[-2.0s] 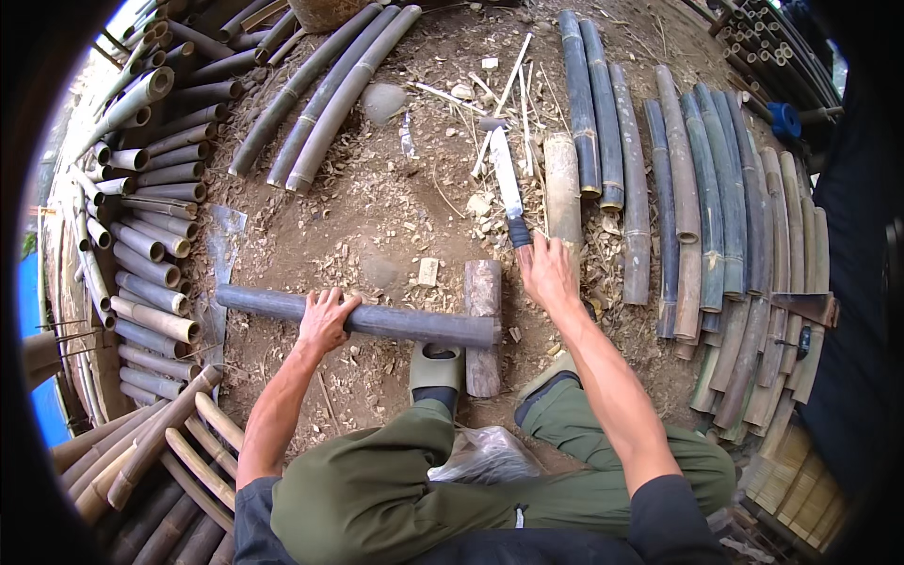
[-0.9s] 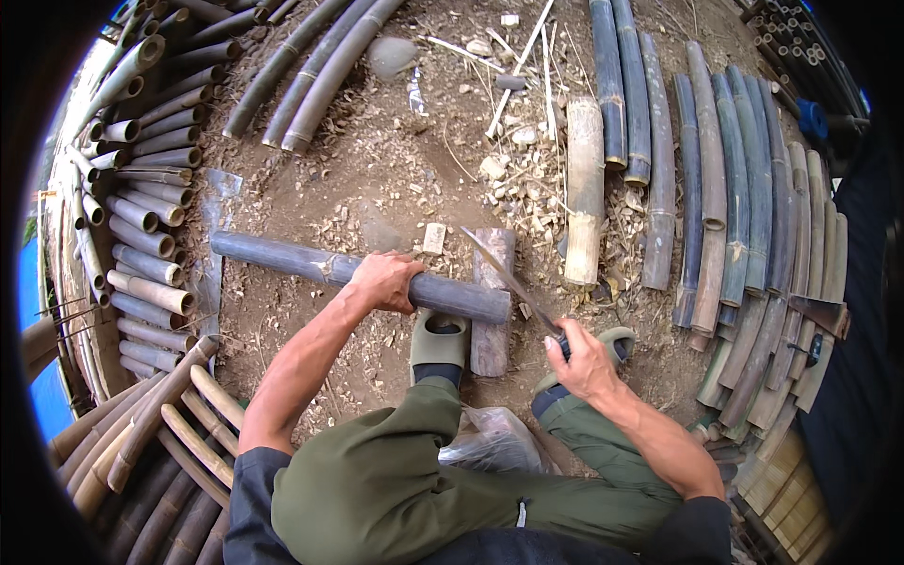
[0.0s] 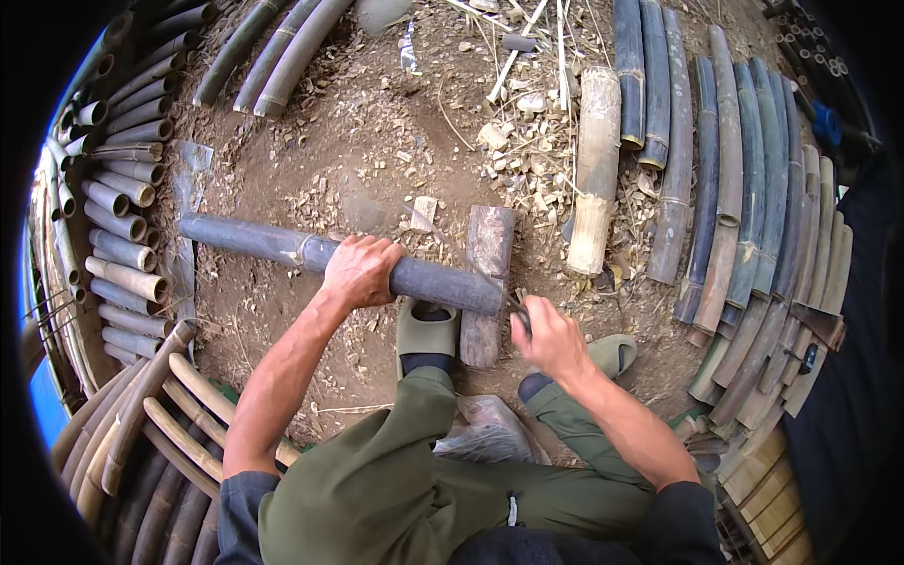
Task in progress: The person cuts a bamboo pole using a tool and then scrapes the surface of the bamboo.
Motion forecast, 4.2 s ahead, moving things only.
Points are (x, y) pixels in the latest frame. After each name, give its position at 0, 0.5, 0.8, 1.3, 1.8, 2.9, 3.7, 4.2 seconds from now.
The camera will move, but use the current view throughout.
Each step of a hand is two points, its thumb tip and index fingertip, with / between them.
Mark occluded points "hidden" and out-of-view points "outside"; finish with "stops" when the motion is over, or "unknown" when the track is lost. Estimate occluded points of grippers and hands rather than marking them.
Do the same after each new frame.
machete with black-wrapped handle: (506, 297) (499, 272) (506, 295) (500, 269) (502, 273) (497, 273) (513, 284) (487, 257)
left hand: (386, 281)/(392, 258) (390, 271)/(396, 251) (388, 274)/(392, 252) (363, 280)/(377, 245) (365, 265)/(373, 237) (368, 263)/(375, 240) (363, 279)/(375, 246) (370, 274)/(375, 247)

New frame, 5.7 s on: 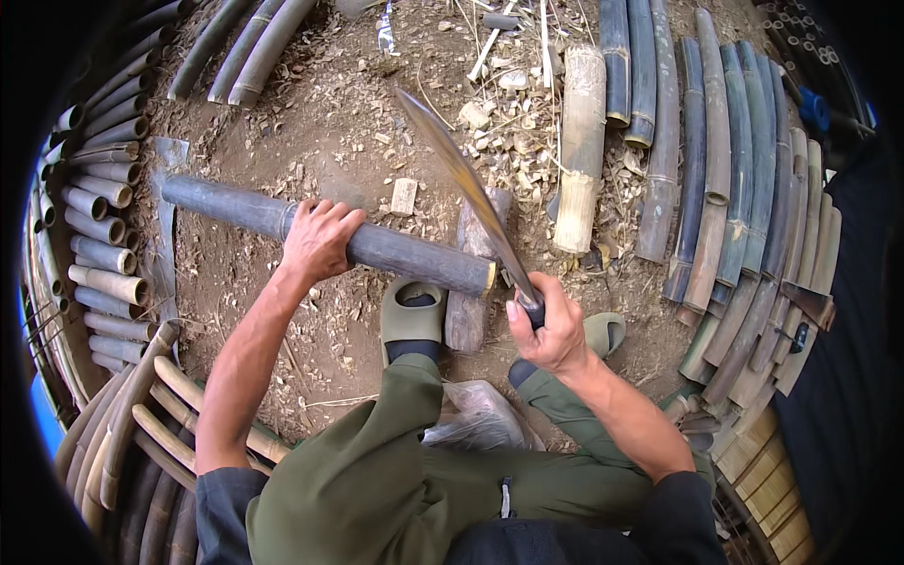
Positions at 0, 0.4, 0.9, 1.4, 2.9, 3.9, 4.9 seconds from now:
machete with black-wrapped handle: (480, 209) (482, 218) (494, 252) (488, 239) (622, 223) (510, 263) (505, 281)
left hand: (342, 251)/(358, 215) (348, 239)/(356, 216) (347, 240)/(356, 216) (348, 265)/(359, 229) (308, 229)/(312, 192) (354, 212)/(318, 170) (378, 259)/(385, 231)
right hand: (508, 302)/(526, 285) (508, 305)/(524, 282) (521, 295)/(536, 284) (515, 304)/(528, 290) (609, 258)/(604, 267) (528, 314)/(543, 296) (512, 305)/(529, 290)

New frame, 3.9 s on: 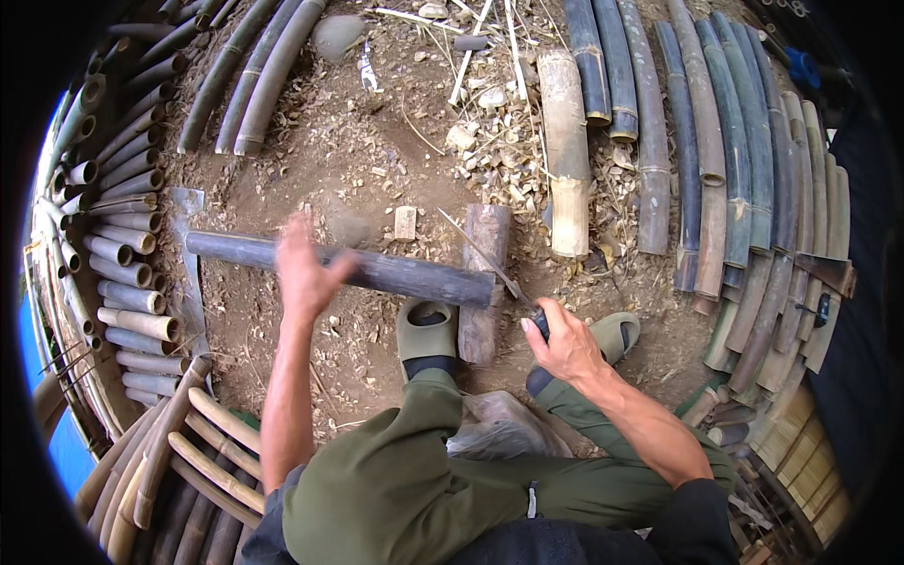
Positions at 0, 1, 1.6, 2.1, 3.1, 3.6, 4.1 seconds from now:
dark blue-grey bamboo pole: (339, 266) (331, 274) (330, 276) (333, 252) (328, 254) (329, 247) (329, 255)
machete with black-wrapped handle: (501, 275) (498, 293) (490, 270) (481, 268) (474, 239) (492, 267) (476, 238)
left hand: (351, 249)/(312, 215) (380, 289)/(383, 262) (364, 302)/(374, 259) (363, 279)/(373, 249) (363, 260)/(368, 242) (364, 277)/(376, 237) (362, 276)/(367, 252)
right hand: (526, 322)/(539, 303) (507, 315)/(523, 299) (517, 308)/(528, 294) (501, 321)/(516, 300) (503, 309)/(516, 292) (514, 306)/(526, 290) (504, 321)/(520, 297)

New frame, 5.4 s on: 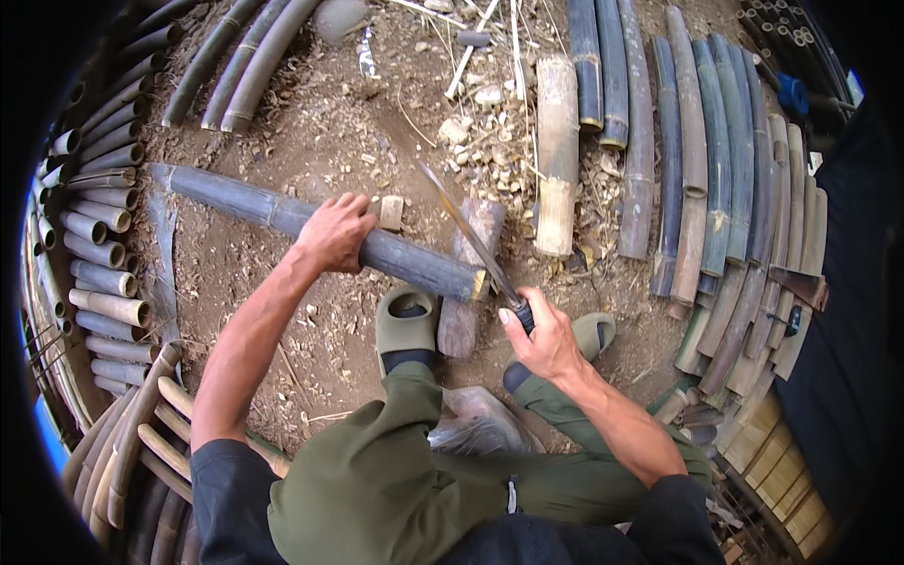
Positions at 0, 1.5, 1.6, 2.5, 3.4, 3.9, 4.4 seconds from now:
dark blue-grey bamboo pole: (322, 229) (318, 233) (320, 228) (318, 236) (352, 266) (331, 334) (333, 328)
machete with black-wrapped handle: (480, 251) (499, 291) (493, 269) (495, 259) (651, 250) (327, 339) (319, 346)
left hand: (351, 259)/(363, 227) (353, 262)/(357, 233) (353, 259)/(357, 232) (355, 254)/(362, 228) (323, 395)/(307, 331) (303, 410)/(326, 352) (299, 399)/(349, 382)
right hand: (503, 314)/(517, 296) (509, 327)/(523, 309) (512, 323)/(526, 310) (516, 309)/(529, 294) (617, 285)/(633, 267) (390, 325)/(406, 318) (385, 326)/(394, 315)

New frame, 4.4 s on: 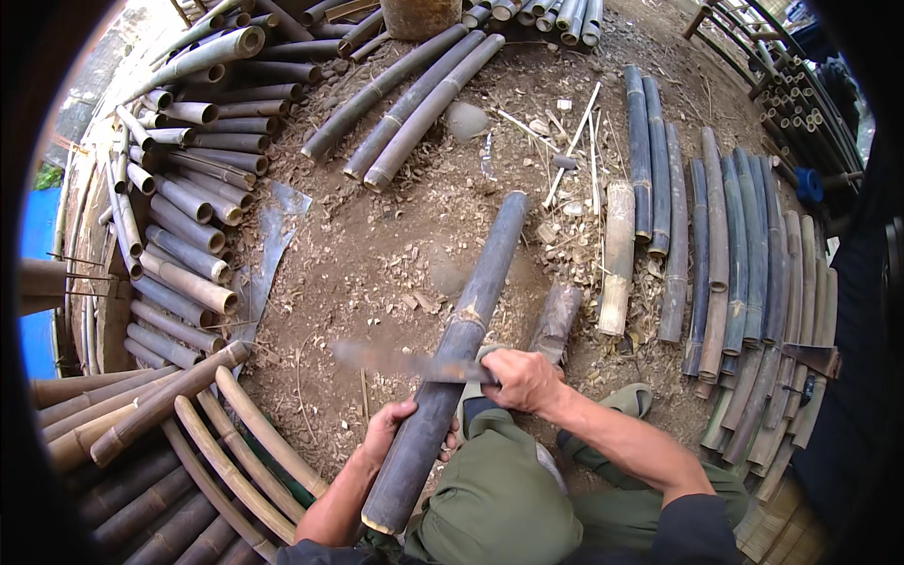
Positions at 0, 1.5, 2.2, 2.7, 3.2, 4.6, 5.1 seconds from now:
dark blue-grey bamboo pole: (455, 350) (455, 342) (453, 346) (453, 344) (450, 347) (438, 342) (434, 342)
machete with black-wrapped handle: (431, 367) (482, 273) (429, 378) (428, 378) (439, 345) (426, 341) (406, 358)
left hand: (412, 400)/(451, 401) (411, 387)/(449, 403) (413, 391)/(454, 402) (414, 384)/(458, 408) (415, 387)/(450, 401) (398, 374)/(446, 383) (392, 372)/(438, 381)
right hand: (492, 360)/(501, 353) (492, 332)/(503, 329) (493, 347)/(502, 345) (487, 363)/(493, 357) (482, 358)/(491, 353) (472, 344)/(484, 341) (467, 345)/(477, 340)

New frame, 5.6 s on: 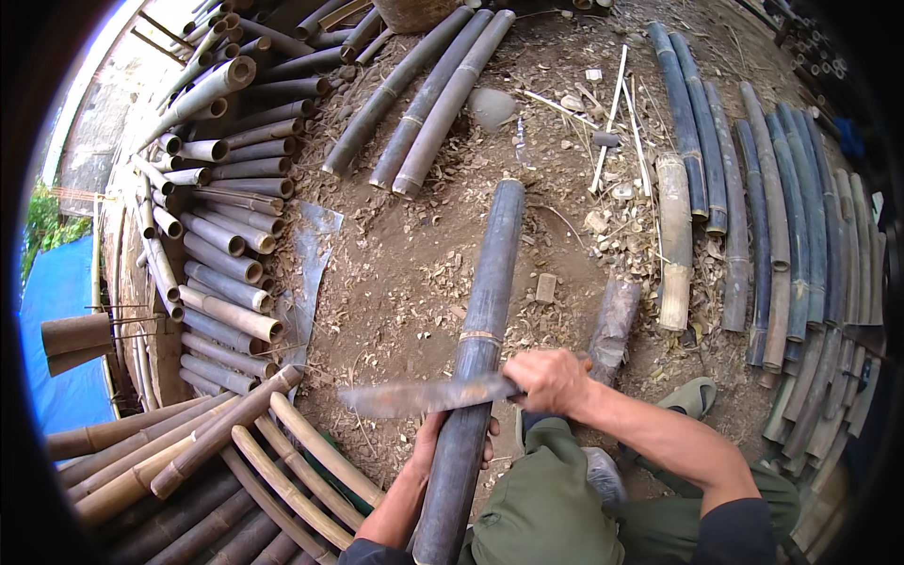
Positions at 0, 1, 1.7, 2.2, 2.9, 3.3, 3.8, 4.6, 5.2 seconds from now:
dark blue-grey bamboo pole: (475, 364) (467, 362) (461, 346) (461, 315) (726, 140) (710, 116) (743, 122) (703, 108) (702, 121)
machete with black-wrapped handle: (445, 394) (440, 400) (449, 318) (544, 260) (569, 273) stops
left hand: (437, 396)/(488, 399) (434, 391)/(491, 390) (426, 387)/(476, 375) (416, 368)/(462, 360) (598, 318)/(589, 290) (535, 366)/(528, 351) (541, 363)/(537, 349) (463, 259)/(440, 252) (395, 197)/(377, 198)
right hand: (515, 360)/(525, 360) (507, 377)/(517, 375) (498, 348)/(510, 341) (556, 309)/(585, 288) (713, 238)/(722, 223) (698, 212)/(727, 194) (761, 201)/(760, 184) (701, 209)/(728, 180) (728, 230)/(720, 235)

